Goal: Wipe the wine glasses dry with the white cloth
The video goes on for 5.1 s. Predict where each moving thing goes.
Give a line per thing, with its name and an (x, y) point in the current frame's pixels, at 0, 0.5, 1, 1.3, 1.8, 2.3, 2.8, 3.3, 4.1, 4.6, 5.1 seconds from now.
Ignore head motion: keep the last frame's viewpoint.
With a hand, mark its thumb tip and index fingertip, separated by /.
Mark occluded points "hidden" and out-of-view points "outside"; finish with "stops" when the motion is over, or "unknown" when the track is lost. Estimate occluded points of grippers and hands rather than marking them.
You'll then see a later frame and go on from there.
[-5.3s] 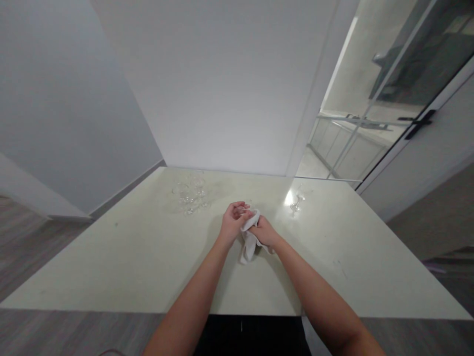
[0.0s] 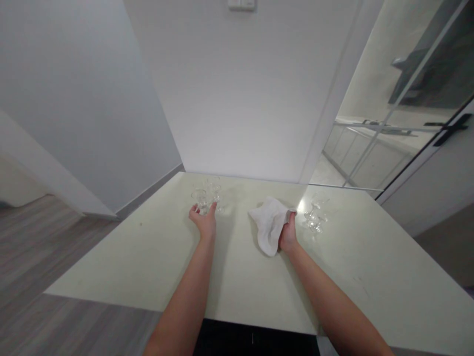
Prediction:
white cloth: (270, 223) (273, 225) (271, 228) (272, 228) (276, 228) (275, 227) (276, 228) (276, 225) (273, 224) (276, 226) (272, 237)
clear wine glass: (202, 204) (189, 202) (266, 223) (268, 226) (272, 225) (269, 223) (269, 225) (267, 224) (266, 219) (264, 217) (266, 231)
left hand: (213, 204)/(195, 205) (202, 203)/(192, 202) (272, 230)/(270, 223) (272, 227)/(270, 231) (271, 232)/(269, 228) (270, 227)/(265, 224) (266, 228)/(261, 231) (265, 224)/(259, 230) (264, 222)/(258, 223) (259, 221)/(254, 224) (262, 230)/(259, 232)
right hand: (293, 212)/(270, 209) (295, 213)/(272, 212) (277, 215)/(269, 214) (268, 220)/(274, 213) (273, 214)/(279, 210) (272, 216)/(276, 209) (266, 229)/(270, 217) (278, 214)/(274, 214) (273, 215)/(271, 216) (286, 208)/(274, 211) (268, 234)/(264, 232)

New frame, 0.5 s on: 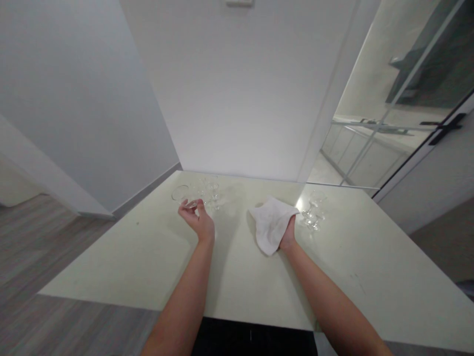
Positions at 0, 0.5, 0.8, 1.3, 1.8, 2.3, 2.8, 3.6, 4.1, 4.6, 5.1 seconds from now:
white cloth: (272, 223) (270, 227) (271, 227) (275, 226) (274, 225) (274, 227) (275, 223) (271, 222) (275, 224) (271, 236) (266, 231)
clear wine glass: (187, 201) (264, 222) (267, 225) (270, 223) (267, 222) (268, 223) (266, 223) (264, 217) (262, 216) (264, 229) (261, 226)
left hand: (201, 202)/(190, 201) (271, 228)/(268, 222) (270, 225)/(269, 230) (270, 231)/(267, 227) (268, 225)/(264, 223) (264, 227)/(259, 229) (264, 222)/(257, 229) (262, 221)/(257, 222) (258, 219)/(252, 223) (260, 228)/(257, 231) (255, 216)/(250, 225)
right hand: (293, 212)/(270, 211) (276, 214)/(268, 213) (266, 218)/(273, 211) (272, 212)/(278, 209) (270, 215)/(275, 208) (265, 228)/(268, 216) (277, 213)/(272, 213) (272, 214)/(269, 215) (284, 207)/(272, 210) (266, 232)/(262, 230) (263, 231)/(262, 227)

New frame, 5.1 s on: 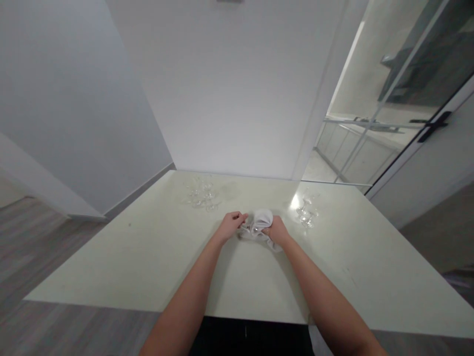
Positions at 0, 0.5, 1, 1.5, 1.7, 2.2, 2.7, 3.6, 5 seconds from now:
clear wine glass: (256, 224) (257, 223) (255, 221) (262, 211) (260, 209) (252, 215) (249, 216) (246, 212) (238, 208)
left hand: (249, 214)/(244, 224) (249, 214)/(240, 219) (247, 211)/(239, 217) (255, 214)/(248, 219) (256, 213)/(252, 221) (252, 212)/(250, 209) (252, 214)/(251, 207) (252, 215)/(247, 205) (248, 214)/(236, 197)

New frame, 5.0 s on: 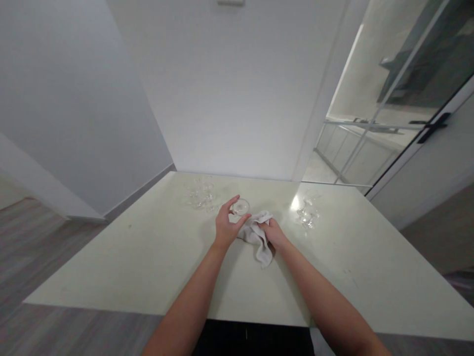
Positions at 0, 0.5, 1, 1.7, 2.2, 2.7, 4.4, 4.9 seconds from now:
white cloth: (257, 234) (261, 250) (246, 234) (246, 235) (246, 235) (257, 242) (262, 223) (267, 225)
clear wine glass: (239, 210) (262, 211) (316, 225) stops
clear wine glass: (205, 200) (205, 200) (205, 200) (205, 200) (205, 200) (205, 200) (258, 225) (261, 223)
left hand: (249, 215)/(237, 198) (274, 221)/(263, 199) (327, 240)/(319, 217) (331, 264)/(314, 247) (329, 261)/(316, 243) (251, 207)/(245, 200) (263, 229)/(260, 238) (262, 223)/(259, 226)
right hand: (256, 222)/(254, 221) (250, 229)/(247, 226) (252, 231)/(250, 224) (247, 232)/(244, 228) (248, 232)/(245, 230) (257, 223)/(252, 222) (267, 220)/(268, 215) (268, 213)/(272, 210)

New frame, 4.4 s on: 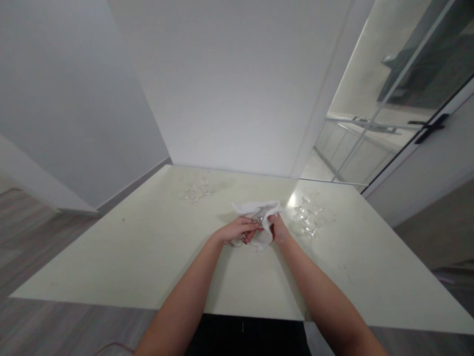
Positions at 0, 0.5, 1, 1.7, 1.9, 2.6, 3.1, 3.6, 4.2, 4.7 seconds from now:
white cloth: (260, 220) (265, 221) (265, 222) (266, 225) (265, 222) (261, 218) (258, 221) (259, 226) (258, 223) (259, 234)
left hand: (261, 225)/(257, 234) (260, 219)/(256, 222) (253, 208)/(252, 215) (257, 217)/(254, 215) (246, 205)/(251, 214) (245, 206)/(247, 215) (242, 204)/(242, 214) (237, 202)/(238, 212) (236, 203)/(238, 209) (241, 202)/(241, 209)
right hand: (265, 216)/(266, 211) (266, 210)/(270, 207) (268, 208)/(271, 206) (269, 207)/(269, 206) (261, 216)/(266, 210) (253, 226)/(256, 216) (256, 220)/(256, 213) (258, 216)/(260, 212) (264, 213)/(258, 220) (257, 222)/(255, 214)

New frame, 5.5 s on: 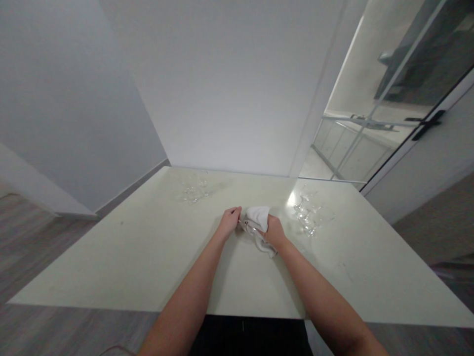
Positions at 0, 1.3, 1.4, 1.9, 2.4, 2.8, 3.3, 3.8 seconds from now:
white cloth: (258, 225) (258, 234) (258, 233) (259, 233) (259, 241) (262, 238) (259, 229) (270, 217)
clear wine glass: (253, 224) (253, 219) (254, 218) (252, 216) (253, 224) (253, 218) (252, 212) (266, 209)
left hand: (243, 207)/(240, 218) (236, 208)/(236, 217) (235, 207)/(235, 216) (233, 206)/(233, 215) (238, 208)/(237, 218) (237, 205)/(237, 216) (236, 201)/(237, 212) (254, 208)/(256, 216)
right hand: (254, 229)/(255, 221) (256, 227)/(253, 223) (257, 226)/(255, 221) (265, 212)/(257, 219) (254, 234)/(252, 229) (259, 216)/(256, 221) (261, 217)/(257, 219) (266, 208)/(267, 207)

